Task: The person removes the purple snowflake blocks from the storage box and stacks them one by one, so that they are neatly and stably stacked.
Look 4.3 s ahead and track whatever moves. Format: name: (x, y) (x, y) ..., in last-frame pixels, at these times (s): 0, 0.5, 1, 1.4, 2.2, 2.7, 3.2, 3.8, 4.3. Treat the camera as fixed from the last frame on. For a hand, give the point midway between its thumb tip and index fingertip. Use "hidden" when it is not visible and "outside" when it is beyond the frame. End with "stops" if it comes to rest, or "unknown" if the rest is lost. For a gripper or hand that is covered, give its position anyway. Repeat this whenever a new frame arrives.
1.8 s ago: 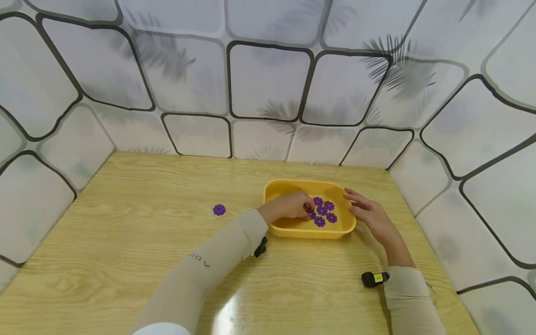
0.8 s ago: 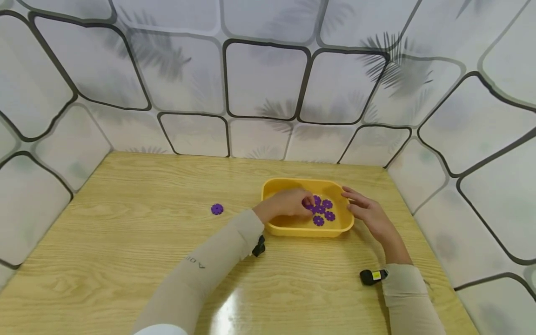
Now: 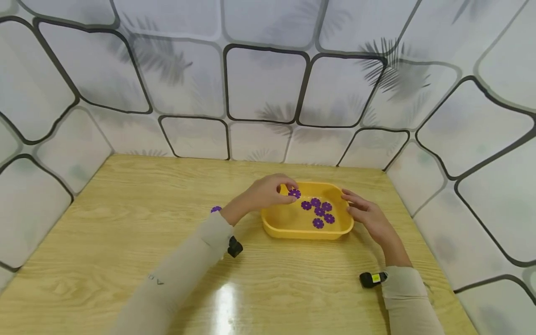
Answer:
purple snowflake block: (294, 194) (257, 191) (226, 198) (215, 205) (216, 210) stops
left hand: (297, 195) (260, 192) (229, 201) (217, 206) (218, 211) (226, 203) (275, 199) (310, 216) (309, 218)

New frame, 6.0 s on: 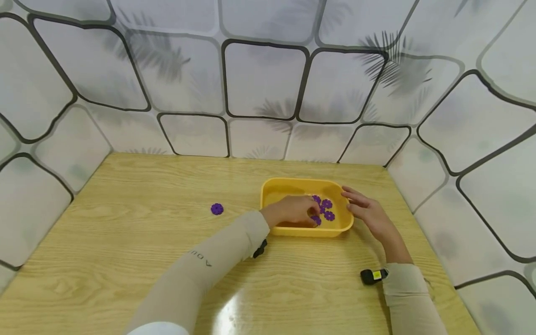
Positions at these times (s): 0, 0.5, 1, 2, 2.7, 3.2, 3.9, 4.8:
purple snowflake block: (317, 221) (312, 202) (306, 192) (223, 199) (216, 205) stops
left hand: (318, 221) (320, 207) (308, 193) (226, 198) (220, 205) (218, 206) (218, 208) (257, 188)

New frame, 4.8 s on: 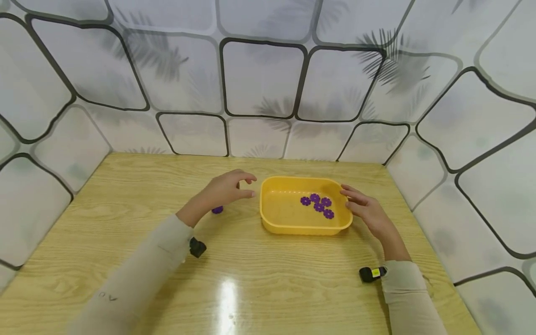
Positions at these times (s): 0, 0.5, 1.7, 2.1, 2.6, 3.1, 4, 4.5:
purple snowflake block: (306, 201) (306, 201) (306, 203) (305, 207) (306, 207) (310, 202) (277, 183) (231, 188)
left hand: (256, 187) (298, 188) (308, 204) (307, 208) (307, 208) (311, 204) (279, 184) (233, 190)

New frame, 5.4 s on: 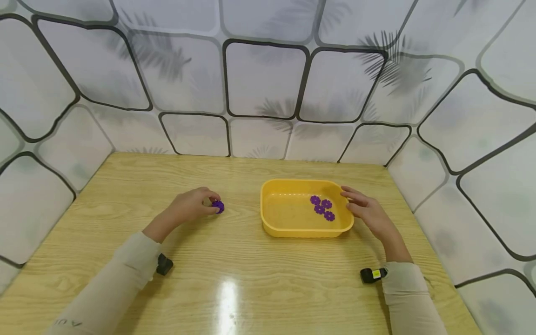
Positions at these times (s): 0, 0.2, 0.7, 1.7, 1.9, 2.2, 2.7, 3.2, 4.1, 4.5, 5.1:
left hand: (220, 206) (219, 207) (222, 207) (249, 195) (269, 198) (296, 202) (319, 207) (322, 210) stops

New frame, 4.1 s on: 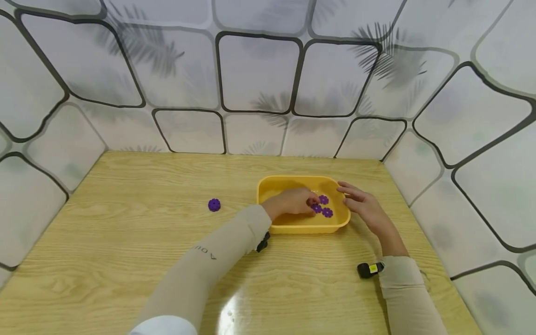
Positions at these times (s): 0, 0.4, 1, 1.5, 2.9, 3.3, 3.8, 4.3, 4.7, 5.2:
purple snowflake block: (317, 208) (315, 211) (316, 209) (315, 209) (314, 205) (315, 200) (291, 189) (256, 183) (229, 187) (213, 197)
left hand: (318, 208) (317, 210) (318, 208) (319, 210) (318, 208) (318, 202) (295, 191) (261, 185) (234, 188) (217, 197)

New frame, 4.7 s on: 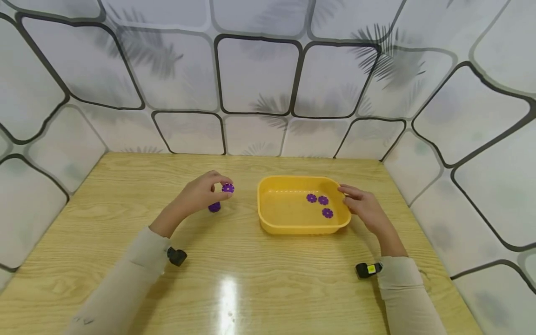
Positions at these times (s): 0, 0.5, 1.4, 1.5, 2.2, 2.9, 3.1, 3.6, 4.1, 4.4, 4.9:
purple snowflake block: (228, 189) (212, 199) (213, 203) stops
left hand: (233, 189) (216, 199) (217, 203) (218, 201) (274, 184) (309, 190) (312, 192) (314, 198) (313, 201) (313, 202) (312, 206)

